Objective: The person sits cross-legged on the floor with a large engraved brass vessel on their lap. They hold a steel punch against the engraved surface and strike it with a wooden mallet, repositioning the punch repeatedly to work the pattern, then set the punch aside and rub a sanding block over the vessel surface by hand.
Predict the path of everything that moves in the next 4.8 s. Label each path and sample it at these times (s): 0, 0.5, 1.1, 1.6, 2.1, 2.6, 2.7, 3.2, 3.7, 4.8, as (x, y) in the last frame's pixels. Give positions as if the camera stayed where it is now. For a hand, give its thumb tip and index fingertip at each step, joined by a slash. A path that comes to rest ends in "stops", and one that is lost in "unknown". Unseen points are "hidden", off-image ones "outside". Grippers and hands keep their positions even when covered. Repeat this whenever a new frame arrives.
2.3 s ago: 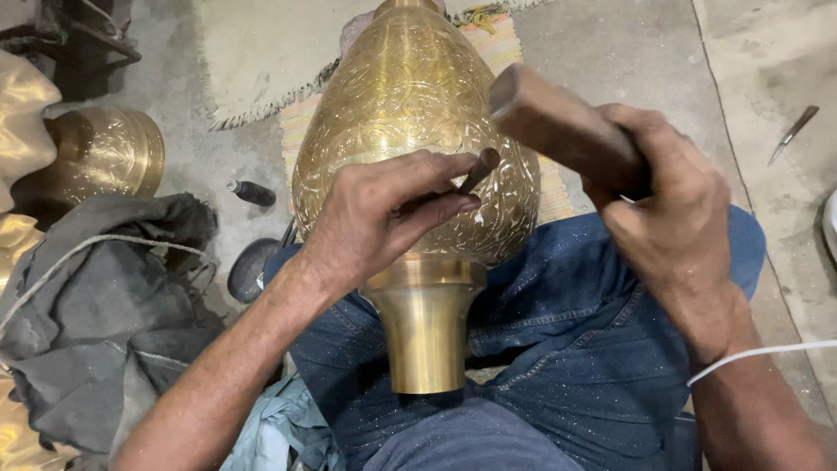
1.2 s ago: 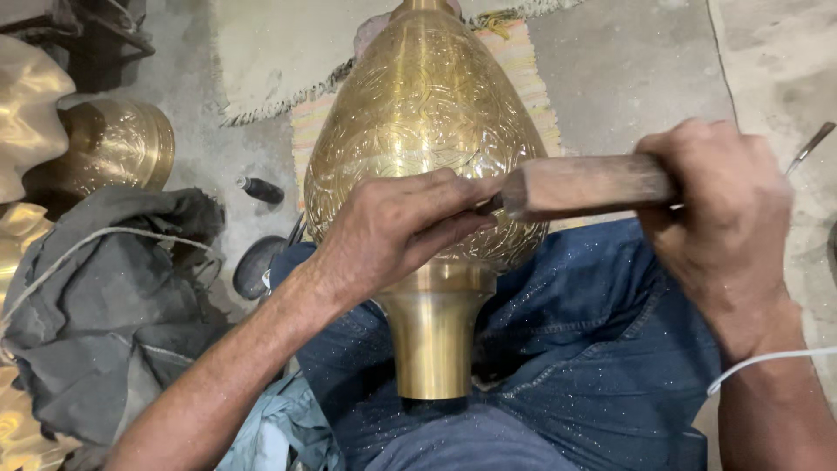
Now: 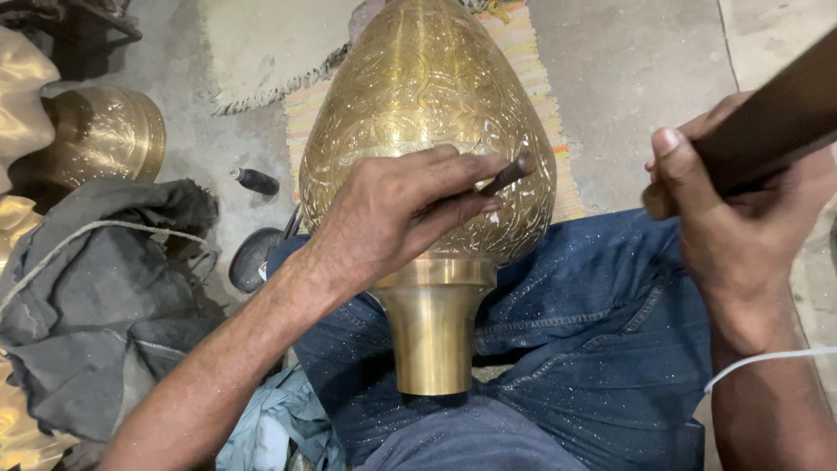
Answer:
wooden mallet stick: (765, 131) (619, 167) (742, 116) (747, 137) (649, 138) (623, 150) (751, 110) (707, 112) (655, 134) (715, 81)
right hand: (658, 139)/(680, 146) (652, 156)/(669, 152) (649, 145)/(662, 150) (651, 149)/(673, 141) (640, 151)/(666, 125) (649, 160)/(664, 146) (650, 156)/(666, 151) (634, 155)/(662, 136) (628, 162)/(648, 142) (624, 160)/(653, 147)

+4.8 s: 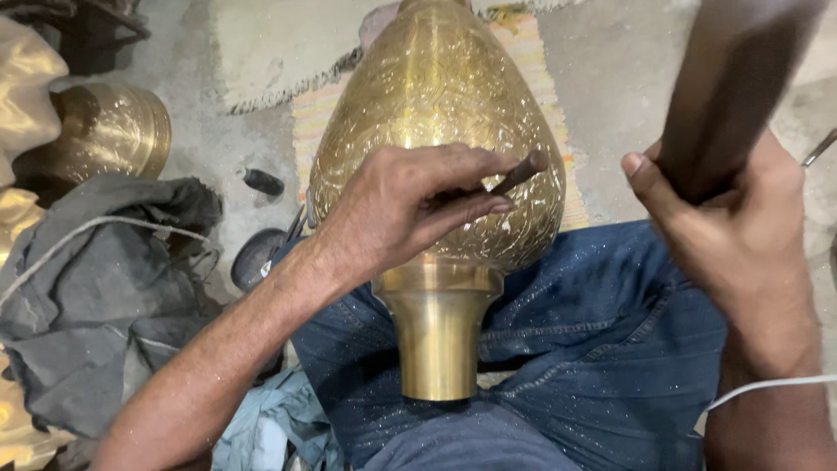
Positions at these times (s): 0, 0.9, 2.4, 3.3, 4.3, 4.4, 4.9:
steel punch: (517, 175) (518, 174) (507, 180) (516, 181) (524, 180) (531, 179) (537, 178)
wooden mallet stick: (726, 98) (710, 111) (583, 189) (615, 175) (615, 191) (682, 167) (636, 173)
left hand: (492, 210)/(505, 174) (495, 207)/(509, 168) (481, 211)/(497, 177) (492, 212)/(514, 176) (500, 211)/(523, 172) stops
right hand: (634, 172)/(663, 160) (628, 186)/(651, 170) (618, 221)/(630, 190) (648, 178)/(666, 163) (618, 187)/(644, 169) (631, 171)/(656, 163) (639, 175)/(660, 165)

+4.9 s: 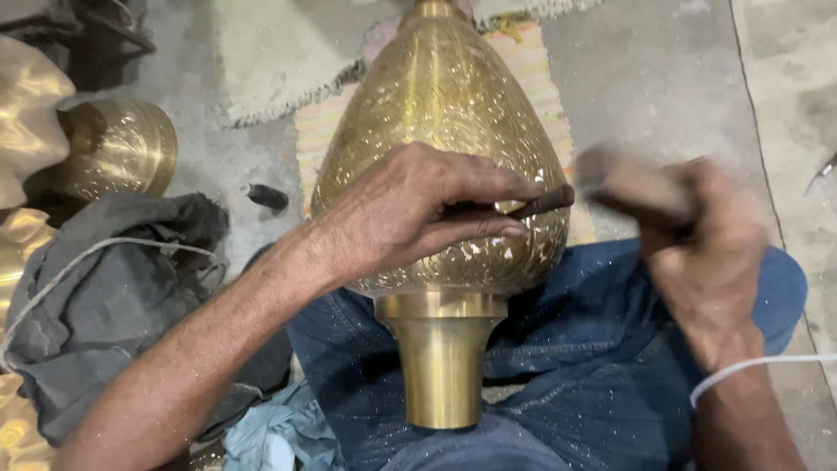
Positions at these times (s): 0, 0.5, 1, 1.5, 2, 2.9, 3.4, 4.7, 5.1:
steel punch: (540, 204) (542, 205) (545, 207) (548, 208) (552, 207) (433, 110) (395, 197) (439, 185) (437, 188)
wooden mallet stick: (643, 192) (738, 188) (750, 182) (659, 206) (660, 203) (733, 136) (569, 184) outside (507, 96)
left hand: (508, 241)/(529, 200) (508, 243)/(534, 199) (508, 240)/(530, 202) (512, 236)/(541, 204) (507, 238)/(546, 204) (431, 178)/(444, 147) (419, 221)/(397, 177) (454, 217)/(431, 178) (452, 214)/(430, 179)
right hand: (646, 195)/(668, 185) (683, 185)/(703, 184) (689, 180)/(706, 181) (650, 200)/(668, 192) (638, 197)/(659, 198) (644, 189)/(667, 180) (616, 212)/(625, 191) (579, 84)/(585, 48) (578, 66)/(591, 35)

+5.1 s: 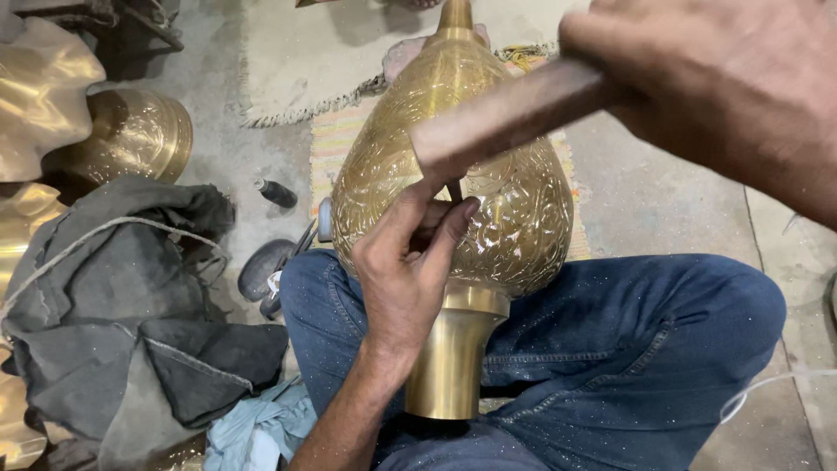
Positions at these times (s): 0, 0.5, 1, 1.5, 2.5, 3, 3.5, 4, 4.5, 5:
steel punch: (454, 188) (456, 188) (454, 179) (459, 179) (466, 176) (470, 177) (437, 172) (437, 172) (449, 174) (448, 173)
wooden mallet stick: (523, 111) (531, 114) (623, 47) (573, 74) (559, 112) (619, 71) (563, 100) (533, 42) (506, 33) (514, 76)
left hand: (465, 213)/(448, 179) (465, 210)/(446, 171) (464, 213)/(450, 171) (467, 215)/(455, 168) (471, 213)/(459, 170) (472, 213)/(464, 166) (453, 202)/(435, 165) (456, 204)/(438, 170) (465, 208)/(448, 179) (462, 208)/(444, 172)
right hand: (589, 90)/(602, 64) (565, 79)/(573, 64) (597, 103)/(614, 86) (598, 127)/(611, 90) (601, 130)/(615, 96) (600, 131)/(636, 113) (623, 131)/(637, 97) (599, 61)/(587, 31) (580, 86)/(570, 63) (567, 87)/(569, 56)

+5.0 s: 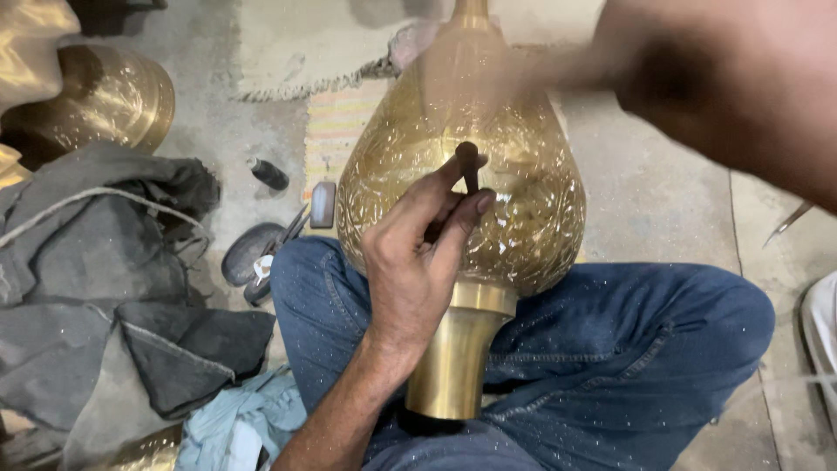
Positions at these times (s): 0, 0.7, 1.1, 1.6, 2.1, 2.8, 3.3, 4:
steel punch: (469, 167) (473, 169) (474, 169) (476, 171) (478, 170) (483, 181) (491, 181) (500, 191)
wooden mallet stick: (543, 72) (627, 29) (550, 65) (581, 43) (542, 69) (557, 117) (630, 83) (574, 133)
left hand: (481, 205)/(466, 166) (483, 207)/(469, 165) (483, 205)/(470, 174) (481, 206)/(471, 164) (482, 208)/(473, 166) (486, 210)/(481, 163) (485, 216)/(486, 175) (481, 226)/(490, 195)
right hand: (596, 89)/(601, 58) (606, 92)/(619, 60) (629, 104)/(634, 74) (600, 105)/(621, 77) (608, 97)/(618, 75) (605, 115)/(627, 89) (602, 134)/(635, 108) (611, 146)/(617, 123)

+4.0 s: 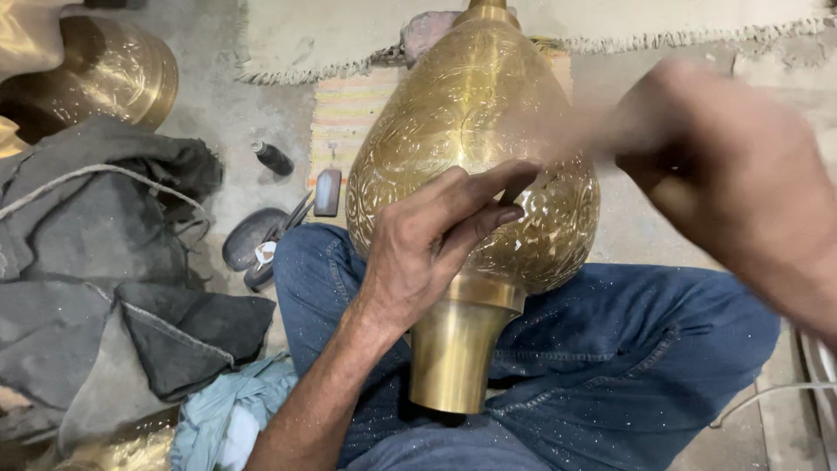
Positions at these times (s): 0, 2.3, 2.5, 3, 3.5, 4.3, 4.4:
steel punch: (515, 186) (472, 157) (478, 164) (478, 157) (482, 155) (485, 145) (486, 145)
wooden mallet stick: (595, 131) outside (540, 77) (550, 61) (551, 71) (555, 45) (636, 5)
left hand: (493, 221)/(504, 189) (497, 181)/(469, 157) (500, 181)/(474, 162) (501, 178)/(477, 154) (498, 180)/(479, 144) (501, 180)/(481, 136) (501, 176)/(480, 136)
right hand: (632, 145)/(641, 122) (592, 20)/outside (611, 39)/outside (629, 19)/outside (622, 48)/(618, 12) (638, 49)/(658, 41) (635, 52)/(649, 43)

